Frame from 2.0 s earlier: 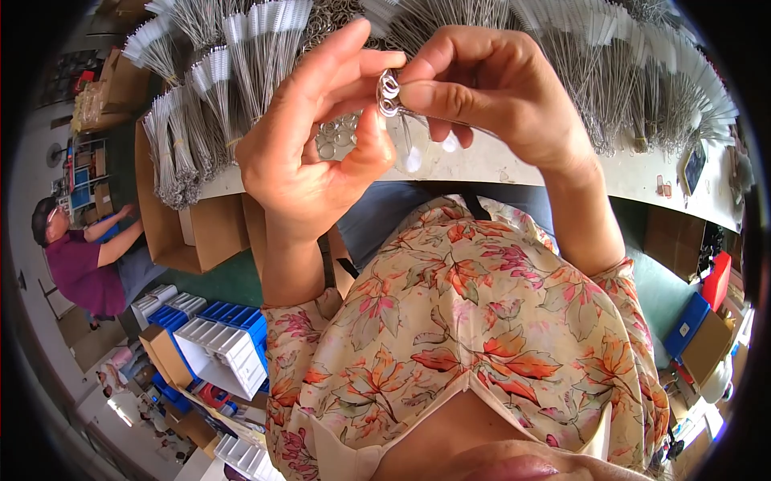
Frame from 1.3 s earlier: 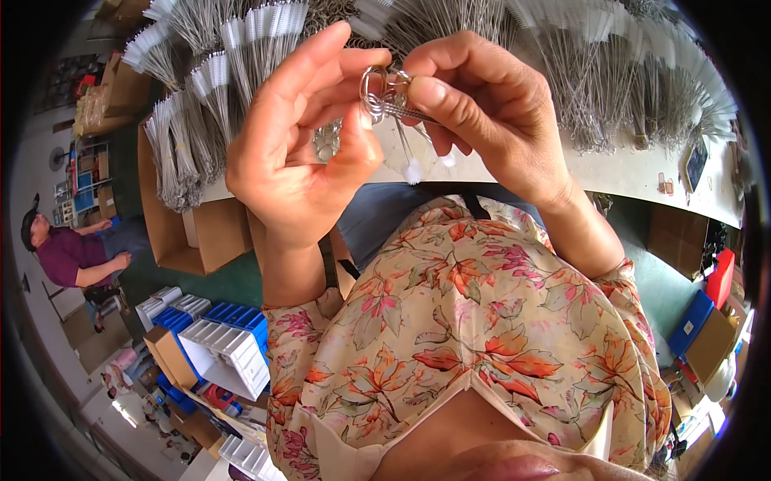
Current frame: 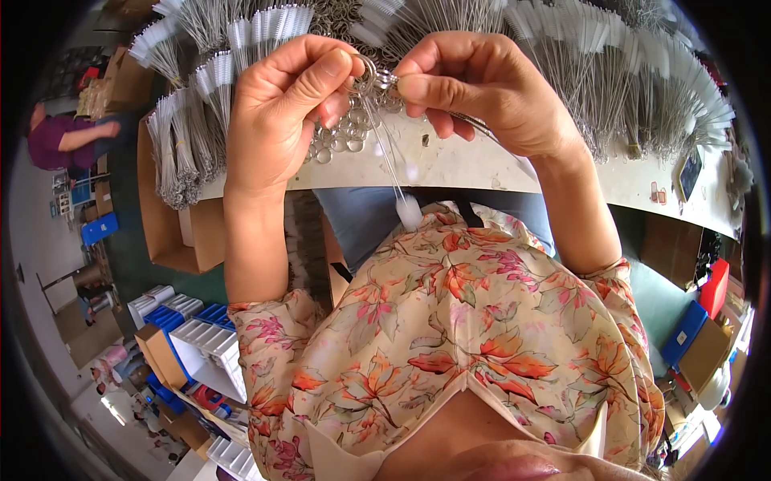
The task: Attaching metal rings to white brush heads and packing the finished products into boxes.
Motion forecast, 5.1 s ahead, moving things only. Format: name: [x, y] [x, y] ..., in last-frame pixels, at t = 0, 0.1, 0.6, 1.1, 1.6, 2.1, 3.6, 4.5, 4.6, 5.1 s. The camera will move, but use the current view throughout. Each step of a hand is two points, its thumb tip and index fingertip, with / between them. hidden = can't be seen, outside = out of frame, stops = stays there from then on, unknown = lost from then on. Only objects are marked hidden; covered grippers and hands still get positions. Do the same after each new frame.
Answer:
set of white brushes on a metal ring: [392, 120] [389, 106] [381, 125] [312, 149] [259, 235] [302, 283] [313, 286] hidden hidden hidden
cardboard box of finished brushes: [307, 247] [307, 247] [307, 247] [307, 247] [307, 247] [307, 247] [307, 247] [211, 302] [218, 300] [242, 300]
left hand: [350, 65]/[363, 64] [332, 59]/[359, 58] [326, 83]/[349, 75] [252, 109]/[275, 92] [299, 188]/[293, 170] [340, 263]/[338, 259] [335, 268]/[337, 272] [278, 288]/[273, 290] [280, 286]/[278, 287] [309, 320]/[309, 318]
right hand: [409, 83]/[403, 97] [406, 86]/[401, 95] [377, 91]/[372, 94] [318, 137]/[314, 118] [284, 161]/[286, 170] [364, 187]/[368, 189] [364, 177]/[365, 175] [337, 164]/[301, 163] stops

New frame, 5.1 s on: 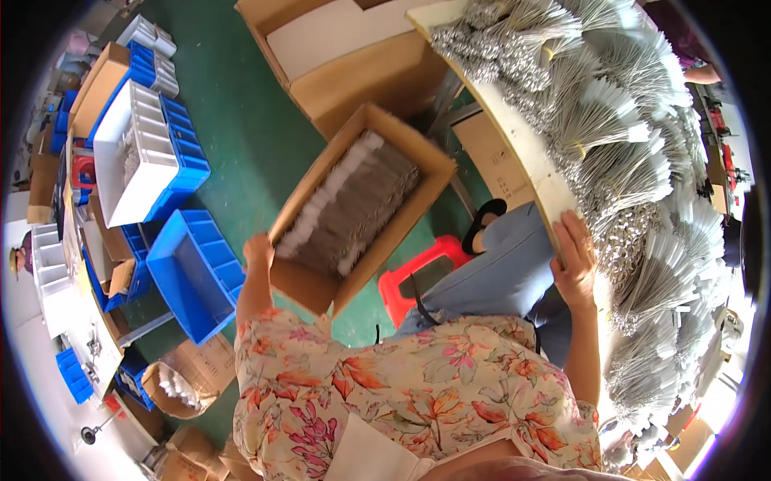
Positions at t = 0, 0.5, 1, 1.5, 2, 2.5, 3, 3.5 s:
cardboard box of finished brushes: [355, 207] [292, 280] [294, 282] [305, 249] [309, 217] [315, 216] [336, 194] [365, 199]
left hand: [266, 240]/[267, 238] [280, 343]/[277, 351] [347, 297]/[346, 307] [325, 210]/[327, 216] [334, 277]/[326, 260] [384, 225]/[377, 239] [405, 205]/[404, 210] [471, 190]/[468, 190]
right hand: [570, 255]/[561, 225] [565, 257]/[560, 228] [565, 255]/[559, 226] [565, 254]/[558, 226] [566, 254]/[558, 225] [563, 251]/[557, 226] [552, 252]/[550, 228] [554, 246]/[551, 225]

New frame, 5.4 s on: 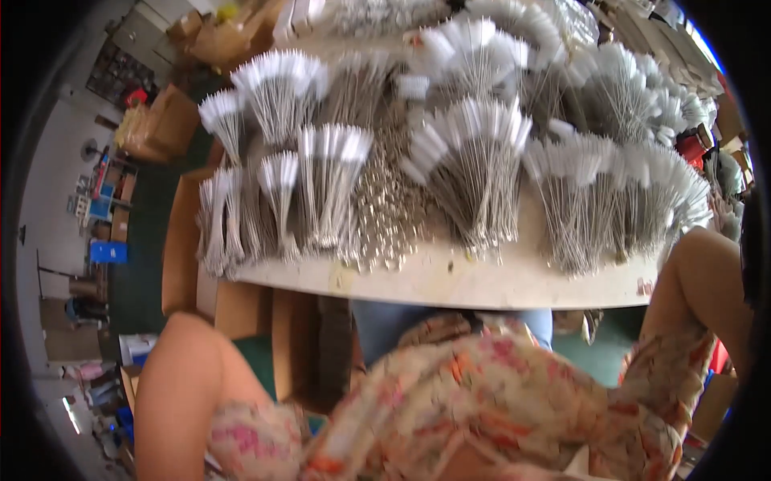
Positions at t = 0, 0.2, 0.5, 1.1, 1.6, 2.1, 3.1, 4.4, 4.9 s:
second set of white brushes: hidden hidden hidden hidden hidden hidden hidden [503, 198] [470, 307]
white brush with wire handle: hidden hidden hidden [307, 64] [323, 97] [310, 50] [290, 206] hidden hidden
right hand: [717, 237]/[721, 228] [704, 181]/[705, 160] [543, 110]/[539, 104] [532, 127]/[530, 125] [555, 38]/[553, 34] [551, 87]/[556, 89] [587, 64]/[594, 66] [495, 210]/[489, 219] [466, 302]/[466, 309]

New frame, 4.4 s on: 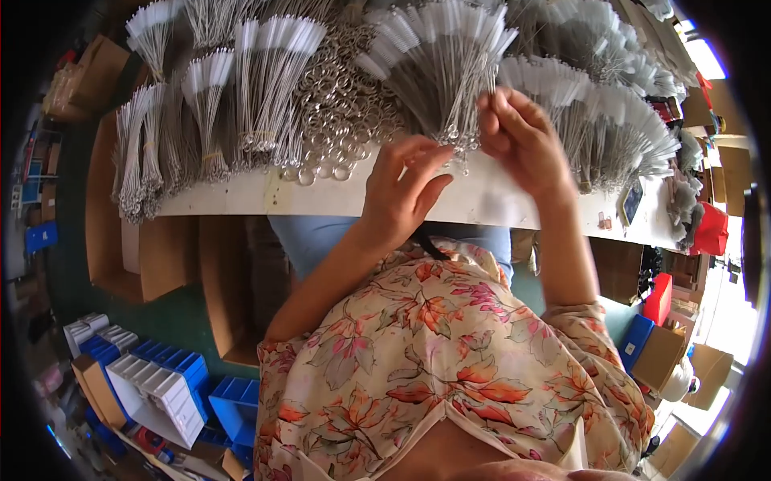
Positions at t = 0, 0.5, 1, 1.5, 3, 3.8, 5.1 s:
second set of white brushes: [492, 102] [438, 231] [497, 202] [398, 186] [387, 183] [432, 189] [432, 189]
metal ring: hidden hidden hidden [378, 154] [364, 159] [377, 193] [377, 193]
left hand: [442, 175]/[448, 152] [428, 227]/[426, 211] [357, 130]/[355, 124] [380, 139]/[381, 127] [364, 149]/[377, 122] [172, 135]/[163, 140] [157, 139]/[159, 144]
right hand: [492, 110]/[480, 120] [438, 220]/[437, 229] [458, 184]/[459, 182] [404, 163]/[400, 160] [399, 154]/[388, 160] [421, 167]/[414, 162] [551, 103]/[565, 97]

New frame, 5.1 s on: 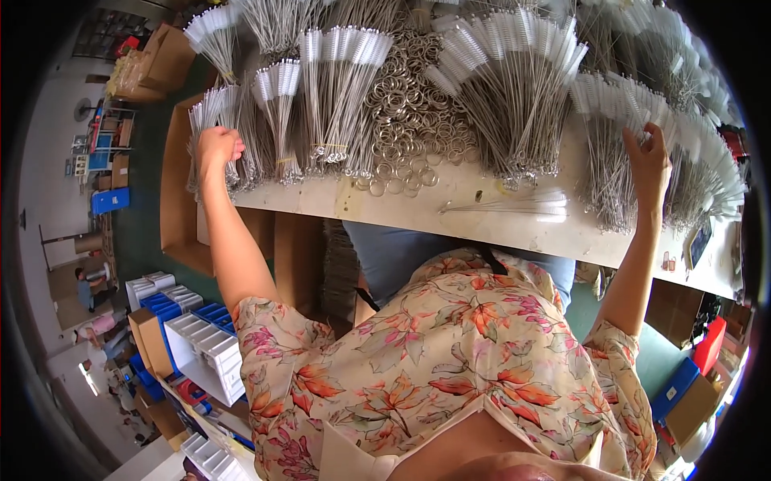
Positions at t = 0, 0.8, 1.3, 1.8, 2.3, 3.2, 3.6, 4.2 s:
slim white brush with wire handle: hidden [582, 99] [413, 96] [347, 146] [341, 143] [395, 84] [384, 99] [361, 98]
banded bundle of large white brushes: [335, 90] [335, 90] [321, 87] [328, 79] [321, 73] [326, 89] stops
left hand: [235, 131]/[238, 136] [364, 103]/[309, 61] [320, 90]/[304, 74] [347, 94]/[313, 77] [359, 84]/[314, 72] [199, 144]/[203, 138] [189, 170]/[187, 165] [237, 147]/[218, 135]
right hand: [630, 129]/[645, 123] [569, 110]/[560, 103] [397, 127]/[388, 123] [356, 141]/[358, 139] [338, 153]/[334, 148] [386, 99]/[390, 111] [391, 108]/[401, 120] [367, 108]/[384, 115]

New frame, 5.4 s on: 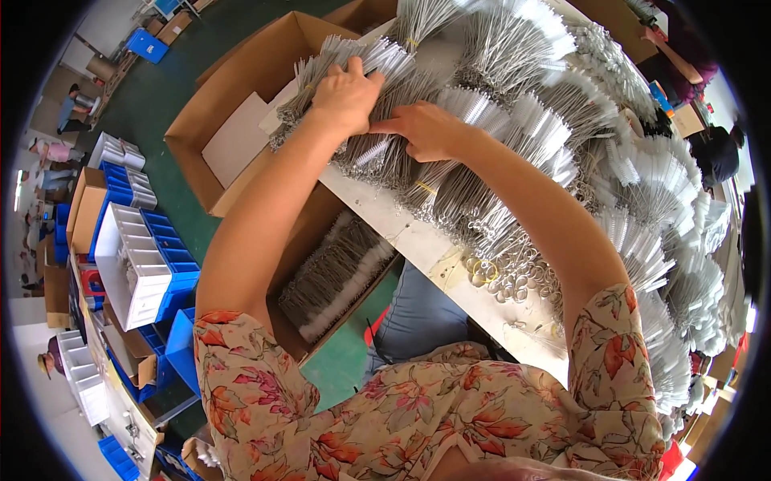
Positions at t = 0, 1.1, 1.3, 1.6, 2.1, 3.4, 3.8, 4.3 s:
slim white brush with wire handle: hidden [373, 139] [365, 138] [352, 128] [358, 122] [464, 83] hidden hidden
left hand: [356, 121]/[367, 84] [329, 121]/[334, 71] [331, 118]/[335, 71] [328, 119]/[337, 73] [332, 119]/[341, 72] [386, 95]/[383, 90] [408, 101]/[388, 100] [359, 86]/[356, 94]
right hand: [414, 145]/[371, 130] [413, 149]/[369, 126] [410, 145]/[362, 124] [391, 129]/[349, 124] [393, 117]/[381, 114] [489, 87]/[489, 81] [690, 214]/[680, 205] [638, 334]/[633, 331]

